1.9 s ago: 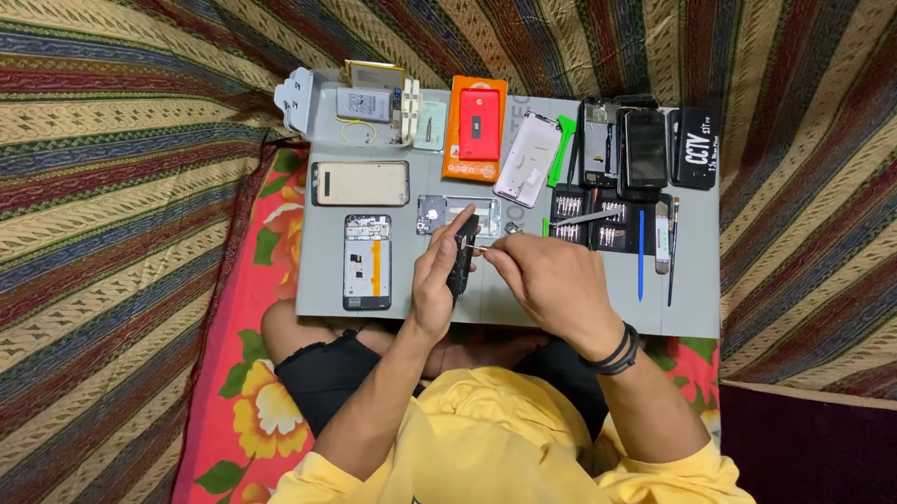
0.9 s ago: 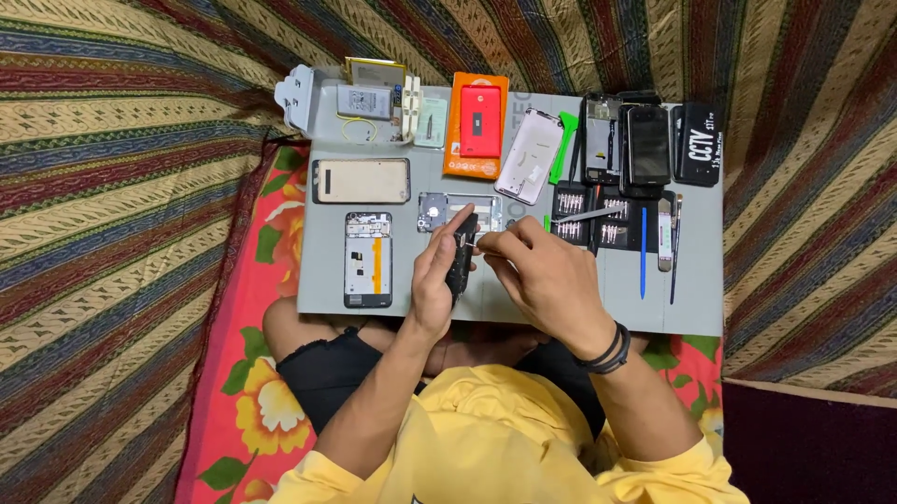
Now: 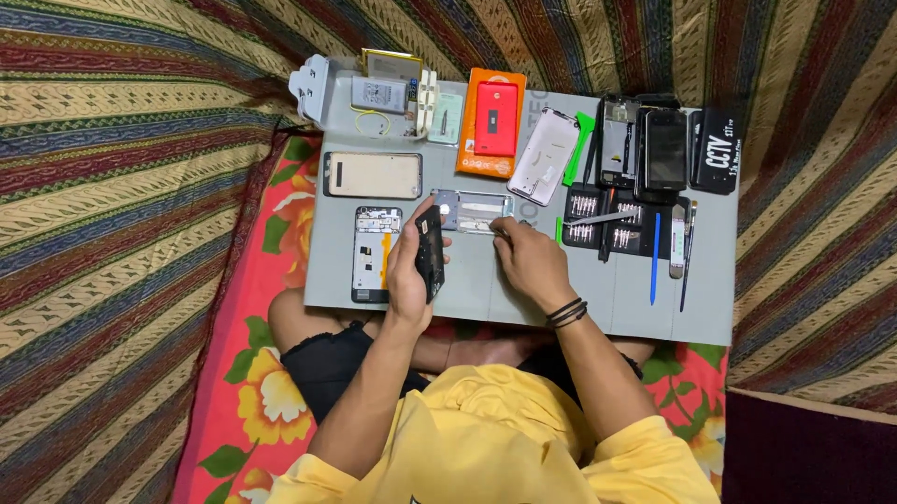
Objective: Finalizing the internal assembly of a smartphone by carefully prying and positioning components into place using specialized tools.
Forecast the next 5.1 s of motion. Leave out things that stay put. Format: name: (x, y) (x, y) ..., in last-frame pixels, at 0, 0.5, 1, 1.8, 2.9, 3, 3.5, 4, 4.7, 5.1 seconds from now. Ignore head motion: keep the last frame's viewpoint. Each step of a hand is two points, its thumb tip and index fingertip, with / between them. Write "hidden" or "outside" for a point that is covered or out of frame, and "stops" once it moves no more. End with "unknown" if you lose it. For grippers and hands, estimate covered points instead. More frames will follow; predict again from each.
black smartphone without back cover: (430, 252) (431, 254) (462, 263) stops
gold precision screwdriver: (502, 232) (502, 235) (495, 256) (492, 272) (505, 267) (494, 265) (506, 268) stops
left hand: (405, 223)/(425, 197) (406, 224)/(426, 199) (426, 228)/(468, 203) (445, 232)/(467, 203) (461, 232)/(475, 202) stops
right hand: (501, 240)/(494, 229) (504, 239)/(494, 226) (495, 264)/(489, 251) (498, 275)/(486, 265) (497, 274)/(500, 252) (505, 265)/(507, 268) (498, 275)/(501, 249) (495, 274)/(502, 250) (496, 274)/(490, 254) (487, 277)/(487, 253)

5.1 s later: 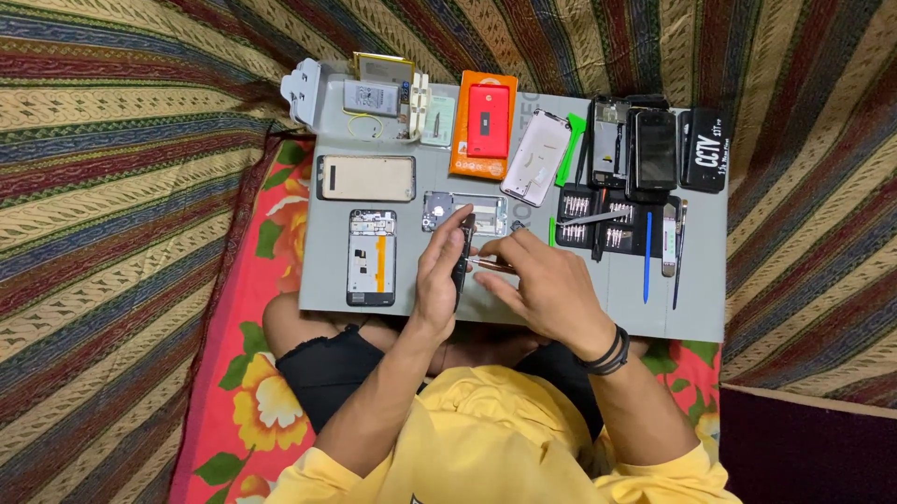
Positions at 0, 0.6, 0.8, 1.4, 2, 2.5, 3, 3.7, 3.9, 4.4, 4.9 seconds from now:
black smartphone without back cover: (462, 262) (435, 255) (423, 257) (423, 259) (452, 269) (464, 273) (459, 267) stops
gold precision screwdriver: (498, 266) (499, 253) (499, 239) (493, 234) (517, 235) (490, 257) (489, 258) (493, 259) (495, 260) stops
left hand: (458, 230)/(470, 205) (416, 222)/(433, 201) (403, 223)/(418, 202) (406, 226)/(419, 206) (419, 232)/(459, 216) (437, 233)/(479, 242) (445, 240)/(472, 222) (456, 248)/(473, 223) stops
right hand: (481, 277)/(481, 254) (493, 257)/(486, 237) (495, 247)/(493, 232) (498, 243)/(492, 230) (508, 239)/(505, 231) (493, 260)/(482, 252) (496, 262)/(486, 253) (496, 263)/(496, 258) (498, 262)/(496, 260) (494, 263)/(505, 245) (498, 264)/(503, 252)

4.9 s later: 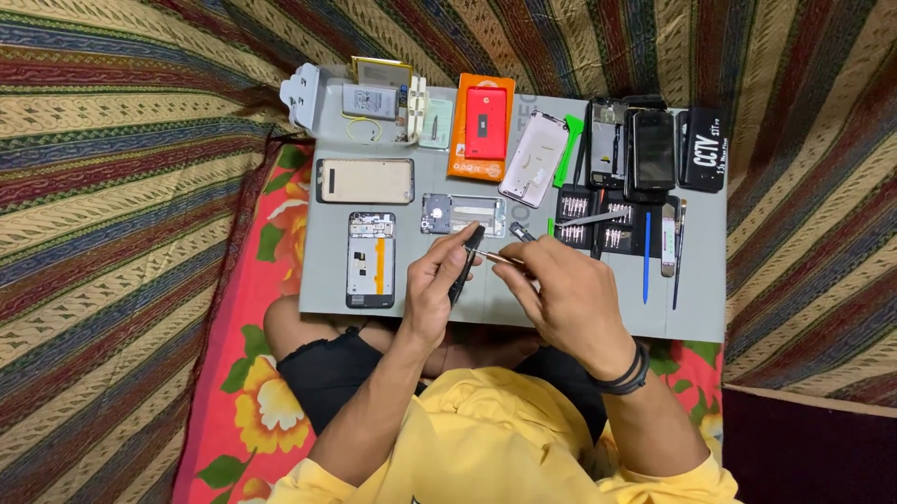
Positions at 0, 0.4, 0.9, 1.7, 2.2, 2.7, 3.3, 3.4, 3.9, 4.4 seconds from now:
black smartphone without back cover: (465, 265) (465, 263) (464, 263) (460, 266) (433, 268) stops
gold precision screwdriver: (503, 260) (506, 261) (507, 259) (503, 256) (502, 236) (495, 235) (486, 240) stops
left hand: (461, 249)/(474, 225) (461, 248)/(474, 225) (460, 249)/(472, 225) (457, 246)/(469, 225) (417, 236)/(433, 219) (413, 235)/(428, 218) stops
right hand: (500, 265)/(505, 254) (503, 269)/(506, 248) (496, 264)/(501, 245) (497, 260)/(492, 247) (502, 245)/(501, 234) (499, 242)/(495, 234) (489, 244)/(481, 236) (489, 245)/(481, 235) stops

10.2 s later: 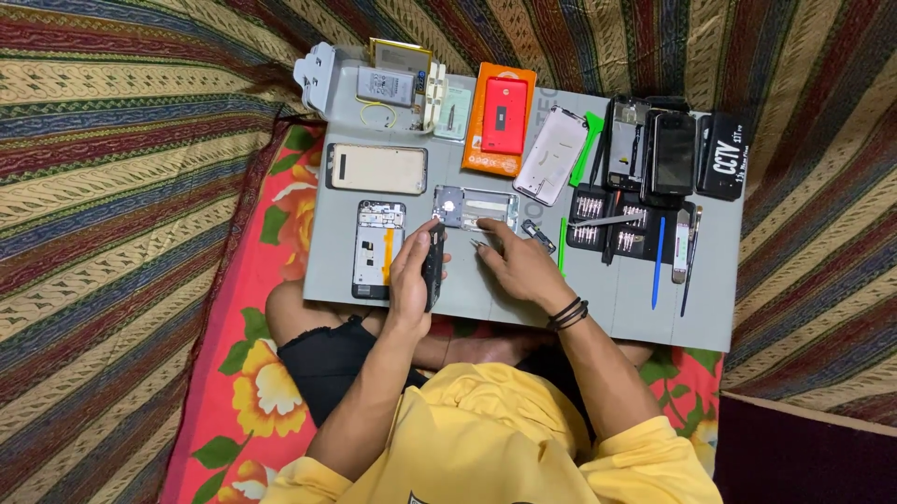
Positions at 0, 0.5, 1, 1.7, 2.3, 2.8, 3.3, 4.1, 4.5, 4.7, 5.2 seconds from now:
gold precision screwdriver: (484, 246) (528, 256) (589, 258) (584, 277) stops
metal tweezers: (603, 220) (603, 220) (603, 220) (603, 220) (624, 209) (495, 252) (495, 253) (503, 247) stops
left hand: (422, 234)/(433, 221) (421, 235)/(437, 224) (410, 238)/(443, 230) stops
right hand: (486, 250)/(482, 224) (520, 256)/(525, 251) (581, 254)/(590, 245) (592, 254)/(604, 245) (630, 220)/(626, 207) (503, 263)/(502, 255) (502, 262)/(503, 256) (510, 259)/(510, 255) stops

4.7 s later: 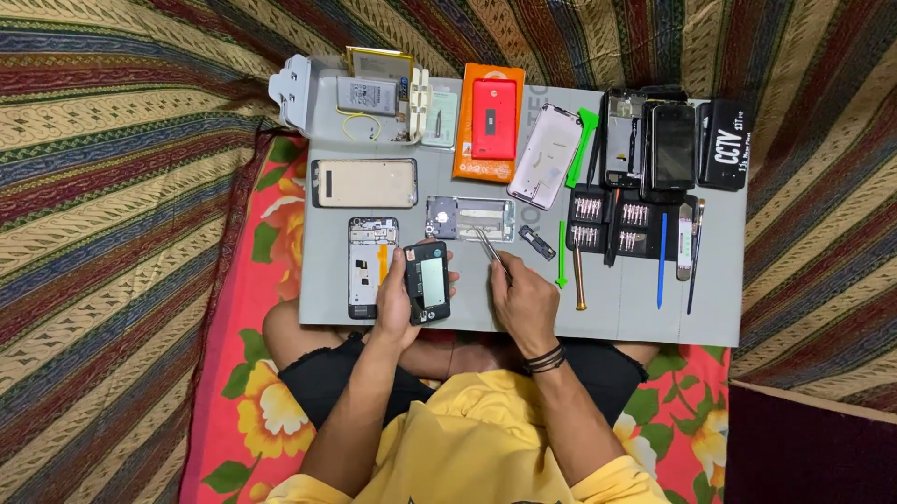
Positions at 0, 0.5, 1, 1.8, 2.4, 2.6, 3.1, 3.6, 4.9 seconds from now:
black smartphone without back cover: (428, 281) (428, 281) (428, 281) (427, 280) (430, 280) (431, 280) (430, 281) (470, 302) (483, 309)
gold precision screwdriver: (579, 277) (579, 277) (579, 277) (579, 277) (579, 277) (579, 277) (583, 273) (571, 296) (575, 280)
metal tweezers: (495, 255) (492, 252) (494, 256) (502, 265) (606, 240) (611, 249) stops
left hand: (393, 249)/(430, 239) (393, 249)/(430, 239) (394, 249)/(431, 239) (395, 248)/(432, 239) (396, 246)/(434, 239) (396, 248)/(433, 239) (396, 248)/(432, 239) (432, 251)/(487, 242) (445, 267)/(502, 242)
right hand: (497, 261)/(498, 258) (500, 261)/(499, 256) (498, 264)/(499, 259) (507, 272)/(506, 266) (603, 257)/(620, 249) (599, 260)/(619, 249) (581, 283)/(588, 286) (575, 302)/(577, 276) (570, 289)/(582, 277)

